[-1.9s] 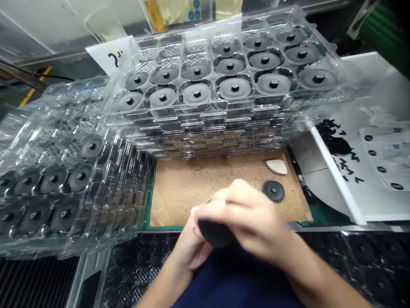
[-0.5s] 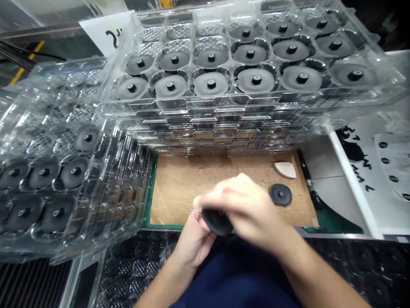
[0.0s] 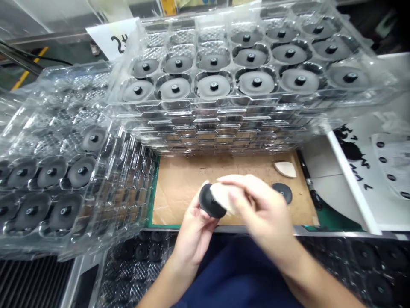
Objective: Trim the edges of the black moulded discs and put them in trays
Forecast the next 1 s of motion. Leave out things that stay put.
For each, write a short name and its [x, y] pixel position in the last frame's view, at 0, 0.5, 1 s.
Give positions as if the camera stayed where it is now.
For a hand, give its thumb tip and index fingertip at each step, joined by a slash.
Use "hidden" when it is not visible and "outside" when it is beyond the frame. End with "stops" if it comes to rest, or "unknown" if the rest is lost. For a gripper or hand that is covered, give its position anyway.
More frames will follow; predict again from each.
black moulded disc: [211, 201] [215, 212] hidden
white wedge-shaped pad: [222, 196] [229, 230] [207, 205]
left hand: [208, 206]/[207, 183] [221, 217]/[216, 190] unknown
right hand: [229, 195]/[217, 189] [228, 222]/[214, 225] [227, 202]/[208, 207]

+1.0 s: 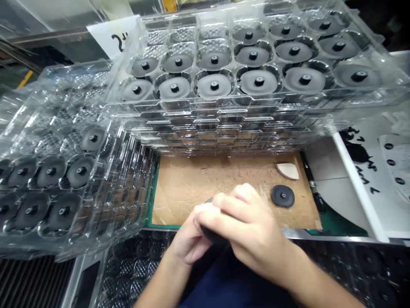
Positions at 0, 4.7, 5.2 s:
white wedge-shaped pad: [205, 209] hidden [216, 200]

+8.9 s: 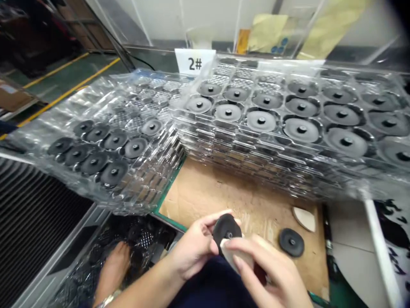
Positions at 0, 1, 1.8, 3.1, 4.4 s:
black moulded disc: [227, 234] hidden [211, 201] [227, 212] [225, 204]
white wedge-shaped pad: [234, 254] hidden [243, 201] [241, 231] [233, 212]
right hand: [239, 251]/[225, 242] [229, 212]/[213, 211] [241, 202]/[235, 194] [248, 230]/[236, 218] [235, 213]/[224, 203]

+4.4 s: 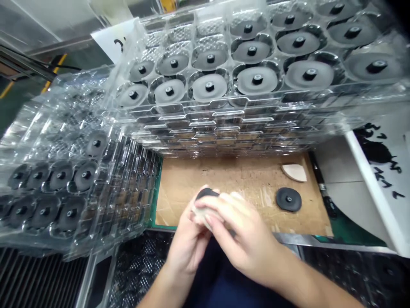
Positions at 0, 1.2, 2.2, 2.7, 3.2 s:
black moulded disc: [207, 198] [209, 213] [216, 249] [216, 245] [210, 233]
white wedge-shaped pad: [202, 216] [257, 200] [234, 184] [220, 175] [221, 188]
left hand: [210, 207]/[207, 186] [211, 213]/[207, 188] [230, 238]/[223, 209] [227, 245]/[226, 209] [192, 221]/[219, 198]
right hand: [210, 212]/[195, 204] [259, 199]/[250, 192] [233, 223]/[211, 221] [221, 180]/[208, 177] [240, 203]/[231, 199]

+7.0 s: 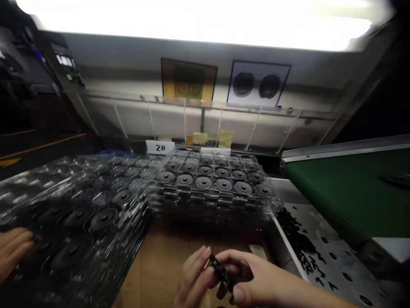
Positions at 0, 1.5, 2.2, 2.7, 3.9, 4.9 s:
black moulded disc: [221, 272] [185, 242] [191, 244] [195, 244] [210, 248] [238, 252]
white wedge-shaped pad: hidden [205, 251] [205, 239] [209, 232] [224, 241] [252, 268]
right hand: outside/[207, 269] [208, 257]/[204, 251] [205, 255]/[198, 247] [210, 248]/[202, 242] [225, 260]/[217, 252] [253, 278]/[245, 264]

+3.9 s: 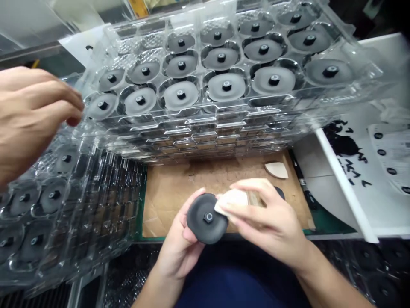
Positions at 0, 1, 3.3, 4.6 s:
black moulded disc: [207, 218] [259, 223] [249, 258] [231, 221]
white wedge-shaped pad: [231, 203] [281, 239] hidden [249, 254]
left hand: [194, 232]/[201, 194] [277, 263]/[233, 209] [243, 240]/[244, 211] [239, 224]/[231, 198]
right hand: [235, 225]/[220, 219] [283, 244]/[271, 234] [258, 233]/[228, 244] [246, 235]/[229, 228]

